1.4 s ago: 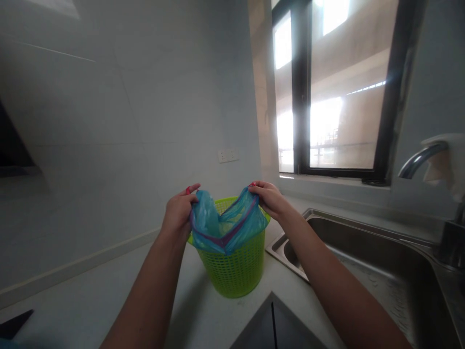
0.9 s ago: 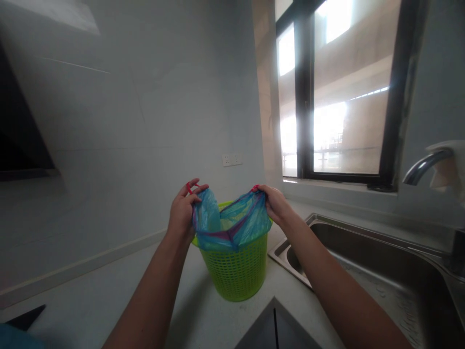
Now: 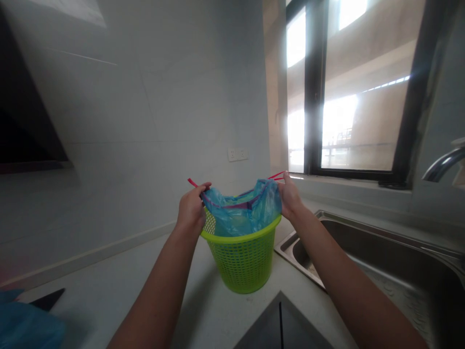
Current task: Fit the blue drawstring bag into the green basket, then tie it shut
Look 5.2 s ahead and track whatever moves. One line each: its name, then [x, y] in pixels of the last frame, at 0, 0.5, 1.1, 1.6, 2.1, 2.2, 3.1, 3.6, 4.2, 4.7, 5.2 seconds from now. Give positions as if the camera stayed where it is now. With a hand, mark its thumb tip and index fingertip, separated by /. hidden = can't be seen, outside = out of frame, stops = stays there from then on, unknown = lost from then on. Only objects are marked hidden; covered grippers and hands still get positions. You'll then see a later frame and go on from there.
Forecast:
blue drawstring bag: [241, 212] [242, 214] [243, 217] [243, 217] [243, 220] [243, 221] [242, 225] [243, 227] [244, 231] [245, 231] [243, 226]
left hand: [207, 187]/[209, 185] [217, 187]/[222, 182] [226, 190]/[217, 167] [232, 191]/[233, 189] [228, 188]/[232, 185] [232, 187]/[240, 192] [242, 196]/[252, 199] [246, 201]/[256, 197] [250, 207]/[250, 214] [253, 220]/[252, 224] [244, 196]/[243, 188]
right hand: [280, 171]/[266, 182] [264, 192]/[265, 185] [264, 185]/[268, 175] [263, 182]/[259, 186] [263, 182]/[263, 188] [259, 184]/[257, 195] [249, 195]/[248, 208] [250, 198]/[249, 209] [249, 208]/[246, 219] [243, 199]/[248, 216] [248, 194]/[256, 208]

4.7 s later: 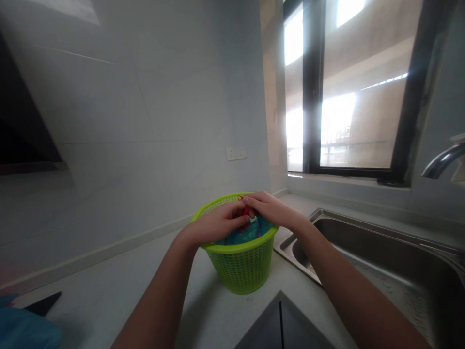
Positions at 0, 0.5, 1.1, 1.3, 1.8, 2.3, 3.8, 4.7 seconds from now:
blue drawstring bag: [244, 231] [242, 226] [242, 226] [242, 226] [242, 226] [243, 224] [239, 222] [235, 207]
left hand: [252, 219]/[251, 224] [242, 196]/[242, 187] [244, 198]/[244, 195] [244, 199]/[242, 202] [243, 201]/[239, 201] [248, 200]/[244, 195] [240, 199]/[237, 207] [199, 187]/[196, 184]
right hand: [242, 199]/[247, 215] [247, 194]/[255, 207] [245, 194]/[255, 208] [246, 195]/[255, 210] [246, 195]/[253, 211] [246, 194]/[249, 208] [243, 202]/[239, 204] [272, 182]/[279, 183]

